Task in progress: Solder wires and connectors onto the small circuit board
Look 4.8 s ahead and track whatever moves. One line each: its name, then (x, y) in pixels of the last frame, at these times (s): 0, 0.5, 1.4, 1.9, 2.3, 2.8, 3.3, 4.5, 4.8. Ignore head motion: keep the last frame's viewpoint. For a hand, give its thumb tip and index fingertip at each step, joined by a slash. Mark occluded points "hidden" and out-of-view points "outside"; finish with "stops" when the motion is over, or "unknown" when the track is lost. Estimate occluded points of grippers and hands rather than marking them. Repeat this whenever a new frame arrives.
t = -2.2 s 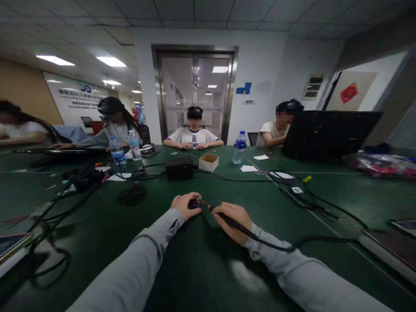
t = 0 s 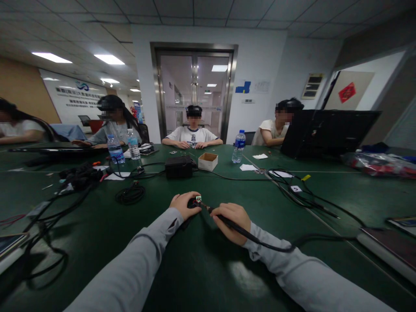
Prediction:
bundled black cable with small circuit board: (192, 204) (192, 203) (190, 205) (105, 211) (98, 214) (89, 219) stops
coiled black cable with small circuit board: (130, 194) (130, 194) (130, 194) (130, 194) (135, 186) (182, 207) (183, 212) (188, 206) (189, 204)
left hand: (199, 209)/(200, 197) (199, 209)/(200, 197) (198, 211)/(199, 198) (119, 213)/(115, 195) (146, 185)/(134, 181) (188, 214)/(180, 190) (188, 203)/(188, 198) (195, 206)/(198, 200) (195, 206)/(197, 200)

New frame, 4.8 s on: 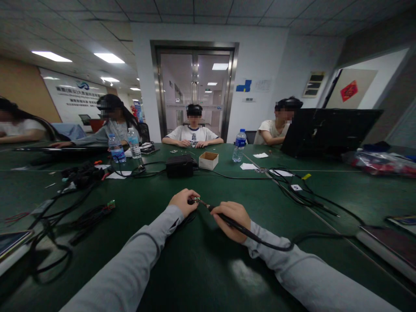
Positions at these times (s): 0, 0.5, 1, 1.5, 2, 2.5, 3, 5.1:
bundled black cable with small circuit board: (93, 216) (93, 216) (93, 216) (93, 216) (93, 216) (93, 216) (93, 216) (148, 206)
coiled black cable with small circuit board: (190, 203) (191, 203) (191, 203) (191, 203) (191, 202) (191, 202) (191, 203) (124, 190)
left hand: (196, 205)/(198, 199) (196, 204)/(198, 199) (195, 205)/(198, 199) (195, 204)/(198, 199) (195, 204)/(198, 199) (195, 204)/(198, 199) (196, 205)/(199, 199) (151, 209)/(143, 198)

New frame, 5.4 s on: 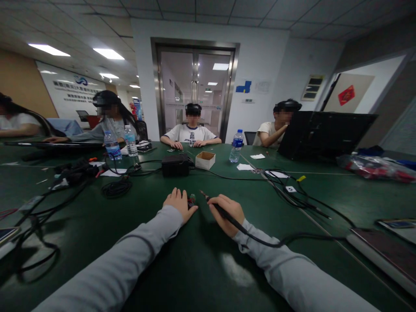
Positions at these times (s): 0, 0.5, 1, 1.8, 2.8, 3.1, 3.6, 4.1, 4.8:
left hand: (197, 206)/(184, 191) (195, 205)/(194, 190) (192, 204)/(192, 195) stops
right hand: (212, 205)/(208, 206) (211, 211)/(208, 213) stops

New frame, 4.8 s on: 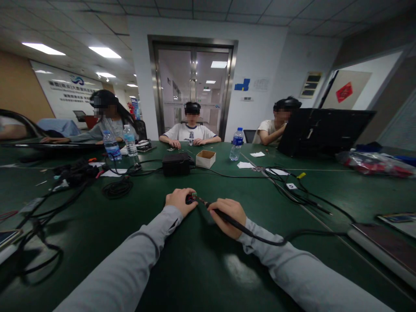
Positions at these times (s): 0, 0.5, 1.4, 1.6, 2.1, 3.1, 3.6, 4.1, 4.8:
bundled black cable with small circuit board: (189, 199) (189, 199) (95, 212) (72, 215) stops
coiled black cable with small circuit board: (118, 188) (118, 188) (118, 188) (118, 182) (175, 198) (188, 198) stops

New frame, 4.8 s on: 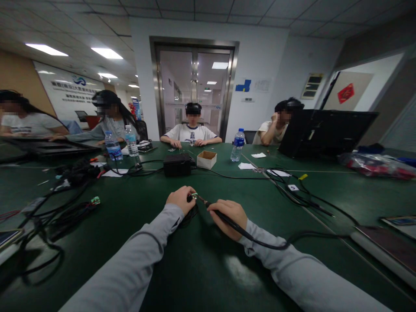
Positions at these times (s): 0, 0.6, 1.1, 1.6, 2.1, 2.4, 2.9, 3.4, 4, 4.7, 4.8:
black soldering iron: (222, 217) (220, 218) (221, 218) (222, 218) (221, 218) (222, 219) (222, 218) (227, 209) stops
bundled black cable with small circuit board: (73, 215) (73, 215) (73, 215) (73, 215) (73, 215) (73, 215) (73, 215) (73, 215) (73, 215) (137, 220) (145, 220)
coiled black cable with small circuit board: (190, 200) (189, 200) (190, 200) (190, 200) (190, 200) (190, 200) (190, 201) (188, 210) (147, 190) (127, 191) (127, 191)
left hand: (193, 200)/(194, 196) (193, 200)/(194, 196) (193, 200)/(194, 197) (193, 200)/(194, 197) (193, 200)/(194, 197) (194, 200)/(195, 197) (194, 200)/(195, 197) (196, 197)/(192, 192) (153, 201)/(155, 189) unknown
right hand: (212, 211)/(209, 212) (210, 214)/(207, 214) (211, 213)/(208, 214) (212, 212)/(209, 213) (211, 213)/(208, 214) (212, 213)/(208, 214) (213, 213)/(210, 214) (217, 203)/(214, 205) stops

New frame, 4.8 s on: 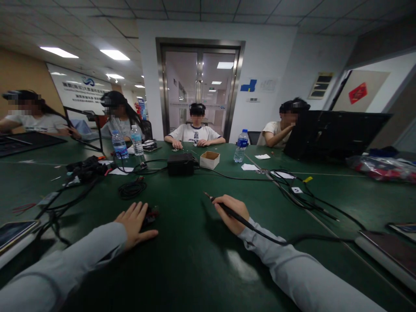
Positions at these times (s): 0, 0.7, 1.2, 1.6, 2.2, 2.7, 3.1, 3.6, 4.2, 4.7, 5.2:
black soldering iron: (226, 209) (224, 211) (223, 214) stops
bundled black cable with small circuit board: (148, 217) (189, 198) stops
left hand: (155, 229)/(144, 206) (197, 206)/(193, 184) (198, 205)/(197, 193) stops
right hand: (217, 204)/(213, 205) (215, 205)/(212, 207) (213, 209)/(209, 211) (212, 210)/(209, 211) (213, 209)/(210, 211) (212, 210)/(209, 211) (212, 211)/(209, 212) (213, 211)/(210, 211) (213, 211)/(210, 213) (211, 213)/(207, 214) (214, 211)/(211, 213)

